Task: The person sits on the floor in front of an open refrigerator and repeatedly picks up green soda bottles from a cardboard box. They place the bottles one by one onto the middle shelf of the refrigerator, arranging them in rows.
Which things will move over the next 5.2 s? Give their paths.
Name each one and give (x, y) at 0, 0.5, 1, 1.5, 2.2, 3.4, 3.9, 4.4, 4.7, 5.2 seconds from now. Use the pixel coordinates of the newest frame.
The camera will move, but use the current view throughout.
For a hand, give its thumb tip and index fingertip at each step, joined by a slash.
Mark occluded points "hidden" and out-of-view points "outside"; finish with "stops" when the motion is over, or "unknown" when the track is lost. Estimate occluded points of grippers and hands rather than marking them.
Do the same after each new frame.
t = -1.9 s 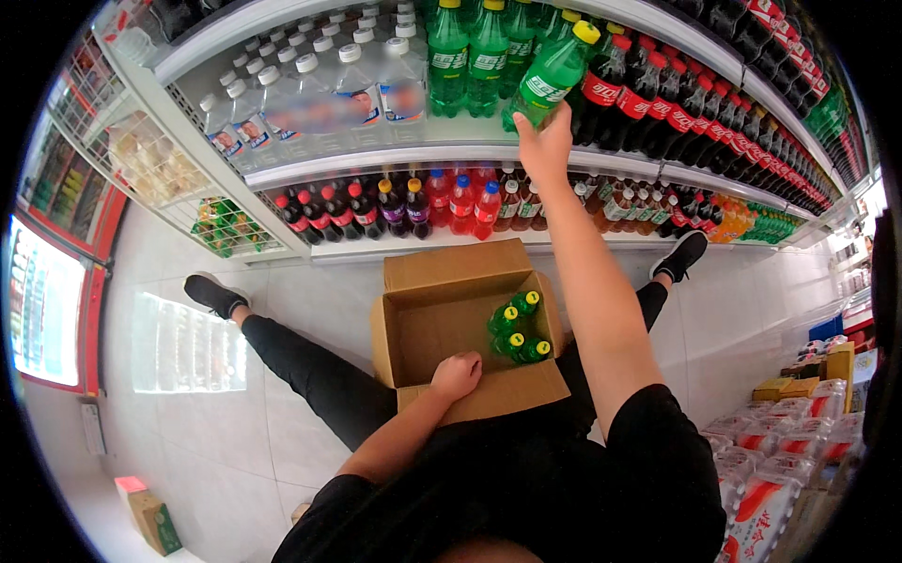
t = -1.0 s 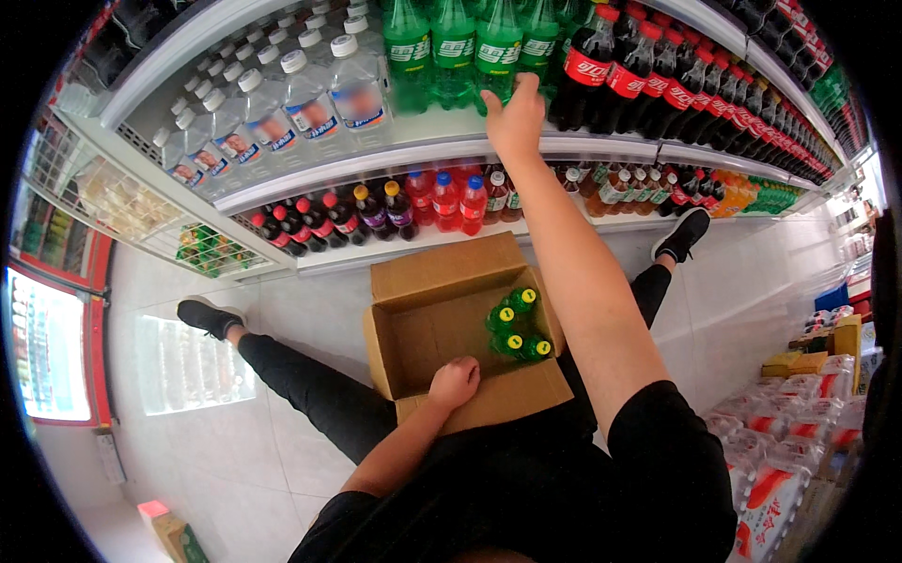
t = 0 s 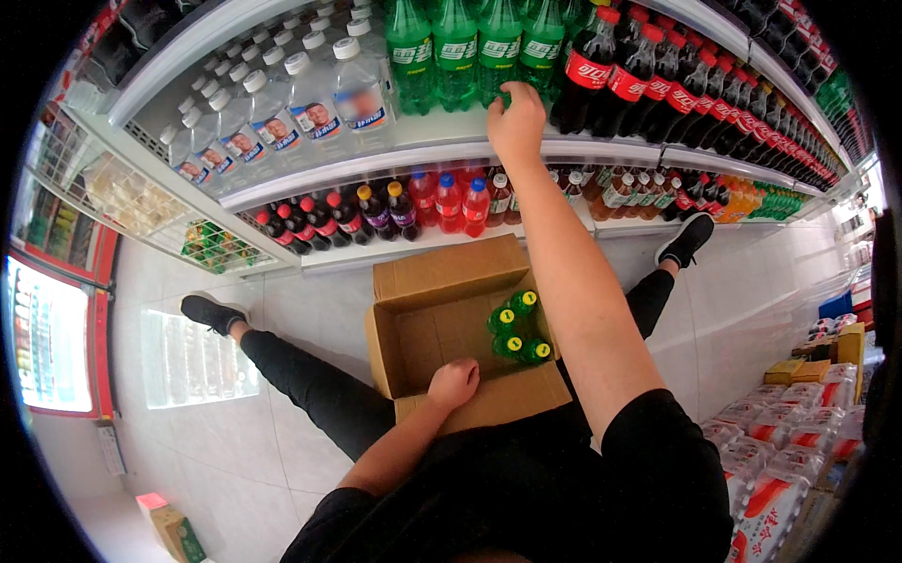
green soda bottle with yellow cap: (502, 321) (502, 321) (502, 321) (492, 323) (484, 340) (496, 126) (446, 68) (428, 74) (421, 77) (422, 69)
left hand: (476, 371)/(473, 371) (478, 373)/(475, 374) (481, 370)/(478, 370) (481, 367)/(479, 354) (495, 378)/(479, 347) (498, 366)/(497, 371) stops
right hand: (498, 101)/(503, 88) (522, 272)/(527, 257) (503, 324)/(510, 306) (494, 331)/(501, 313) (492, 312)/(497, 296) (466, 158)/(500, 109) (431, 95)/(448, 65) (421, 120)/(445, 83) (414, 121)/(440, 90) (416, 121)/(445, 90)

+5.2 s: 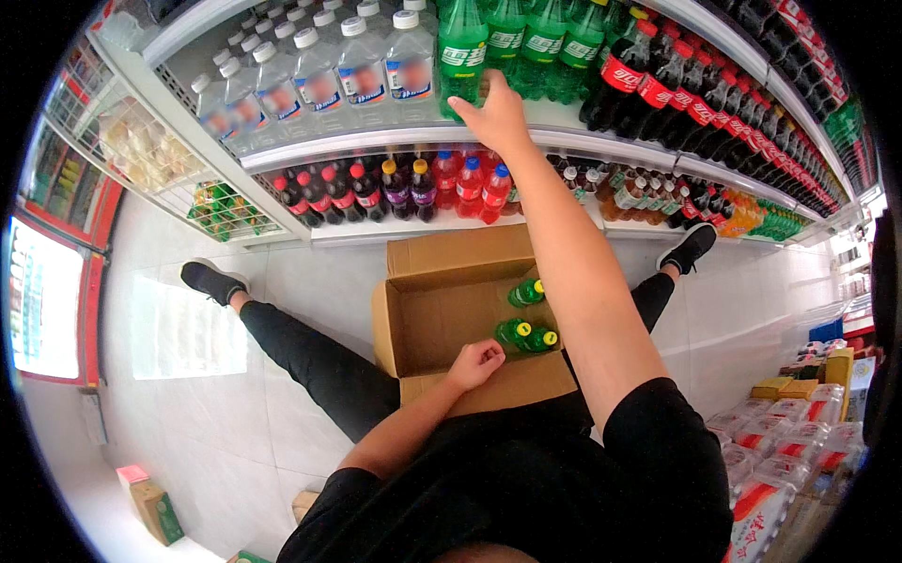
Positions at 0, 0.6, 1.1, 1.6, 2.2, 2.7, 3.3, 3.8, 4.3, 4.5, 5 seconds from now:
green soda bottle with yellow cap: (512, 332) (512, 332) (512, 332) (512, 332) (518, 334) (495, 323) (464, 325) (478, 315) (579, 202) (617, 126) (594, 77)
left hand: (503, 357)/(499, 357) (500, 356)/(497, 357) (498, 356)/(497, 356) (507, 349)/(502, 329) (516, 344)/(517, 320) (487, 316)/(476, 307) (435, 304)/(430, 305) (457, 316)/(457, 316) (505, 358)/(497, 357) stops
right hand: (450, 101)/(480, 76) (490, 131)/(509, 106) (527, 321)/(532, 306) (515, 320)/(517, 321) (524, 315)/(526, 315) (526, 318)/(526, 315) (485, 347)/(489, 316) (486, 344)/(502, 317) (535, 220)/(578, 201) (564, 130)/(616, 119) (556, 93)/(600, 77)

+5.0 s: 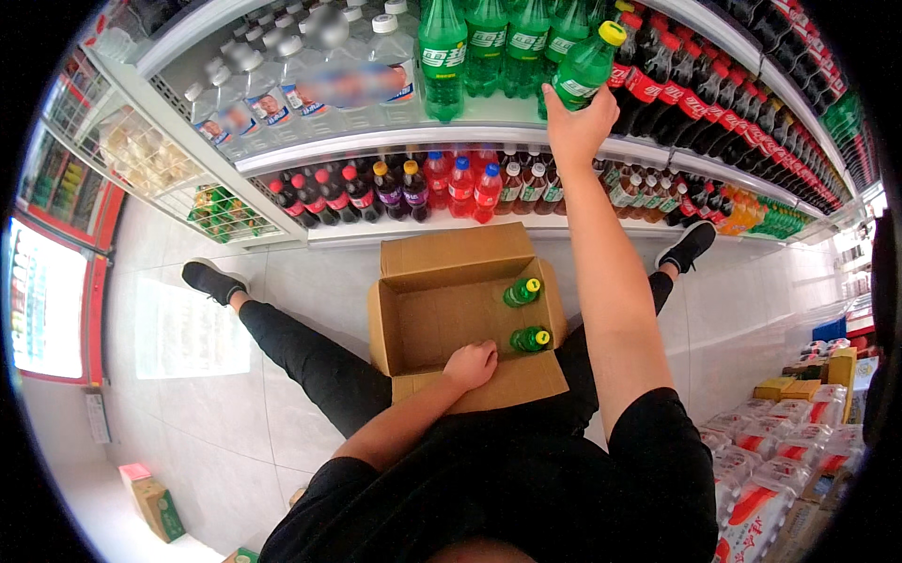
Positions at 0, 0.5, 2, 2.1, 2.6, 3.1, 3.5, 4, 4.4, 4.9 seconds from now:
green soda bottle with yellow cap: (581, 73) (572, 59) (556, 100) stops
green soda bottle with yellow cap: (521, 293) (521, 293) (517, 297) (514, 303) (513, 327) (493, 330) (501, 305) (507, 284) (573, 120) (535, 72)
left hand: (494, 355)/(490, 354) (493, 356)/(489, 356) (492, 354)/(489, 349) (493, 351)/(487, 336) (507, 371)/(498, 336) (462, 368)/(514, 360) (510, 354)/(491, 321) (494, 336)/(470, 300) (495, 351)/(492, 333) (489, 352)/(486, 339)
right hand: (544, 91)/(588, 73) (542, 90)/(591, 69) (528, 295)/(528, 278) (529, 297)/(531, 279) (536, 293)/(542, 272) (513, 329)/(499, 296) (489, 340)/(506, 296) (488, 308)/(509, 272) (534, 136)/(577, 108) (510, 93)/(549, 67)

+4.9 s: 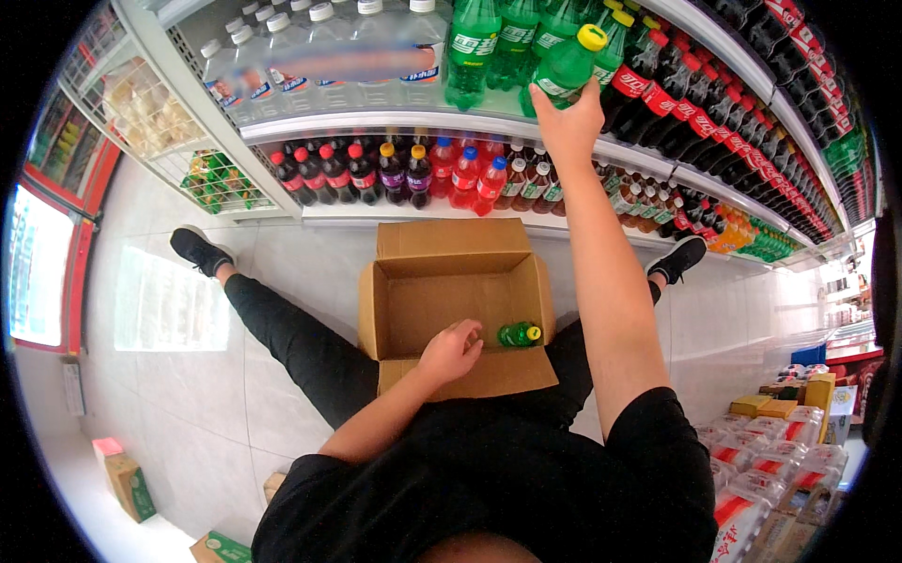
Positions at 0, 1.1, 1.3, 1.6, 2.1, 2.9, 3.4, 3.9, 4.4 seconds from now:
green soda bottle with yellow cap: (519, 335) (519, 335) (519, 335) (511, 324) (512, 329) (513, 306) (497, 283) (568, 133) (531, 79)
left hand: (480, 344)/(478, 330) (474, 345)/(471, 334) (469, 346)/(467, 337) (470, 354)/(468, 347) (473, 354)/(470, 344) (496, 355)/(486, 320) (493, 340)/(484, 303) (474, 331)/(471, 321) (471, 346)/(467, 340)
right hand: (532, 88)/(573, 69) (525, 82)/(593, 58) (527, 123)/(582, 97) (511, 320)/(515, 308) (523, 332)/(522, 321) (546, 275)/(557, 250) (479, 322)/(495, 275) (523, 154)/(554, 126) (506, 100)/(550, 68)

